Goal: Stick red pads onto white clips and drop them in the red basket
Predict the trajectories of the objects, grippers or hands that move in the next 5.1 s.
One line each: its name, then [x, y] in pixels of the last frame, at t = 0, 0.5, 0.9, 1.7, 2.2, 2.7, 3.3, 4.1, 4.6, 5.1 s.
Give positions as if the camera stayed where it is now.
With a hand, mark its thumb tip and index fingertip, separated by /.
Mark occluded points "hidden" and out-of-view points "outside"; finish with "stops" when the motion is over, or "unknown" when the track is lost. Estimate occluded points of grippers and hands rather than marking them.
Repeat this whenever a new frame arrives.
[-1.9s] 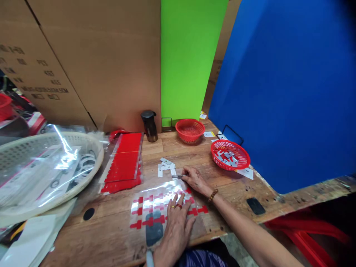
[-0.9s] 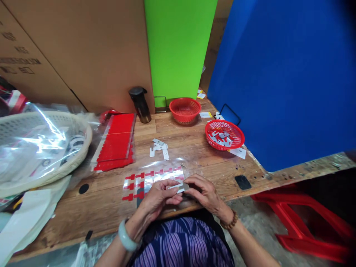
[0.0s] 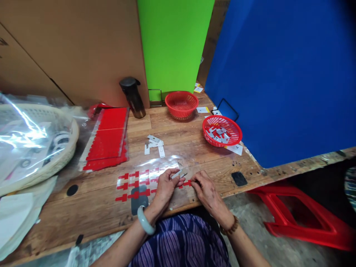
white clip: [179, 174] [180, 174] [180, 173] [180, 177] [175, 187] [176, 187] [176, 187] [174, 185] stops
red adhesive pad: [187, 182] [190, 182] [189, 183] [194, 185] [184, 188] stops
left hand: [183, 175]/[179, 170] [183, 175]/[179, 171] [184, 176]/[179, 170] [182, 182]/[179, 173] [179, 193]/[177, 182] [181, 193]/[178, 183] [182, 193]/[179, 184] [181, 187]/[176, 181] stops
right hand: [195, 182]/[192, 184] [195, 183]/[190, 182] [194, 184]/[191, 187] [197, 184]/[198, 185] [187, 185]/[188, 187] [188, 187]/[187, 189] [187, 186]/[187, 189] [187, 186]/[186, 190] [187, 184]/[185, 187] [186, 184]/[184, 187]

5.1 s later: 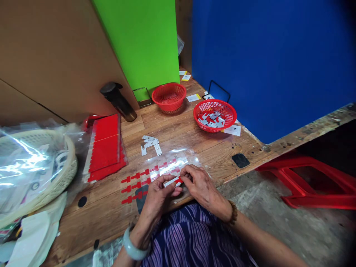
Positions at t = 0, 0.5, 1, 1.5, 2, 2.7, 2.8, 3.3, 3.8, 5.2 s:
white clip: [149, 138] [149, 138] [149, 138] [149, 138] [149, 138] [149, 138] [149, 138] [148, 140] [159, 143] [169, 183]
left hand: [179, 183]/[174, 177] [178, 184]/[174, 179] [176, 183]/[172, 178] [174, 183]/[170, 179] [174, 183]/[171, 180] [172, 186]/[175, 174] [175, 185]/[177, 173] [177, 185]/[179, 170] [169, 176]/[169, 167] [167, 183]/[168, 181]
right hand: [184, 177]/[182, 180] [189, 167]/[187, 166] [176, 184]/[177, 178] [175, 176]/[174, 177] [172, 181]/[174, 180] [188, 129]/[188, 128] [169, 134]/[169, 132] [153, 141]/[151, 141] [161, 144]/[162, 145] [178, 175]/[176, 168]

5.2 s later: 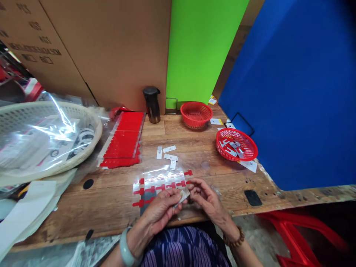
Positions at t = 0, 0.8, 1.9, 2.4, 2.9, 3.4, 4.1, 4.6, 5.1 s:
white clip: [182, 196] [179, 173] [180, 174] [179, 174] [182, 187] [183, 192] stops
red adhesive pad: hidden [189, 182] [191, 182] [189, 184] [194, 188] [188, 195] stops
left hand: [184, 196]/[183, 194] [183, 173]/[182, 172] [186, 175]/[182, 171] [186, 174]/[182, 170] [186, 195]/[185, 182] [189, 201]/[189, 187] [188, 201]/[188, 186] [191, 195]/[188, 187] [189, 195]/[187, 187]
right hand: [194, 192]/[191, 183] [195, 181]/[193, 183] [197, 185]/[195, 181] [196, 185]/[195, 189] [201, 185]/[202, 188] [196, 192]/[196, 196] [195, 193]/[195, 196] [193, 193]/[193, 197] [196, 192]/[194, 196]

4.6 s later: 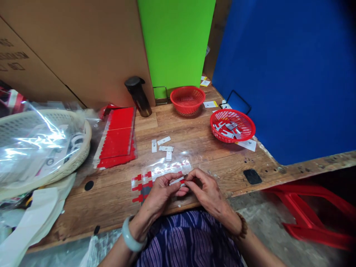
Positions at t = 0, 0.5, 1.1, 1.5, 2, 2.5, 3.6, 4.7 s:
white clip: [177, 180] [177, 181] [176, 182] [176, 181] [176, 181] [175, 183] [203, 142] hidden
red adhesive pad: [182, 182] [184, 181] [183, 180] [182, 179] [182, 179] [182, 182] [207, 147] hidden
left hand: [185, 184]/[184, 176] [184, 183]/[183, 176] [184, 184]/[183, 177] [186, 185]/[183, 177] [183, 184]/[182, 176] [183, 185]/[182, 178] [176, 177]/[174, 174] [171, 170]/[170, 169]
right hand: [188, 181]/[188, 185] [191, 180]/[189, 183] [190, 179]/[188, 182] [190, 179]/[186, 182] [190, 177]/[187, 171] [184, 178]/[183, 181] [208, 152]/[209, 153] [174, 153]/[170, 154]

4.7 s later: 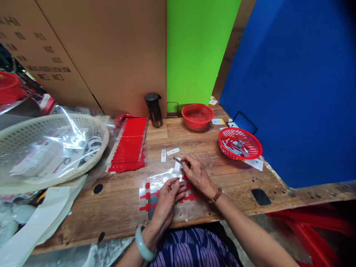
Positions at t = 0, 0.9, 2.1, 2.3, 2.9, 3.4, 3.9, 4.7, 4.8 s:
white clip: [179, 160] [195, 196] [188, 183] [189, 183] [188, 183] [187, 184] [190, 192] stops
red adhesive pad: [189, 198] hidden [198, 195] [197, 195] [198, 196] [199, 204] [196, 191] [194, 194] [194, 194]
left hand: [182, 180]/[180, 179] [197, 193]/[196, 200] [194, 185]/[190, 182] [193, 185]/[190, 183] [192, 184]/[189, 182] [190, 184]/[188, 181] [192, 201]/[191, 186] [194, 200]/[192, 187] [195, 201]/[193, 188]
right hand: [184, 164]/[180, 165] [200, 191]/[194, 185] [205, 193]/[202, 196] [205, 194]/[203, 196] [205, 195]/[202, 197] [207, 201]/[205, 205] [204, 191]/[203, 192] [202, 192]/[201, 195] [201, 192]/[200, 195]

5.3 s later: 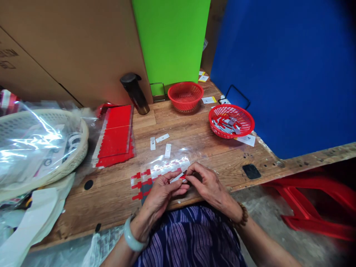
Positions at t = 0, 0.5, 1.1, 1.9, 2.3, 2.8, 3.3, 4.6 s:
white clip: [178, 177] [177, 176] [176, 179] [176, 179] [174, 180] [174, 180] [172, 181] hidden
left hand: [185, 182]/[182, 172] [185, 179]/[181, 172] [184, 182]/[181, 175] [181, 183]/[181, 175] [180, 184]/[180, 177] [179, 184]/[179, 177] [181, 181]/[179, 179] [176, 175]/[175, 173]
right hand: [189, 176]/[187, 178] [189, 178]/[188, 181] [189, 175]/[188, 178] [188, 175]/[187, 178] [186, 175]/[184, 178] [188, 171]/[184, 175] [181, 175]/[182, 181] [172, 150]/[168, 150]

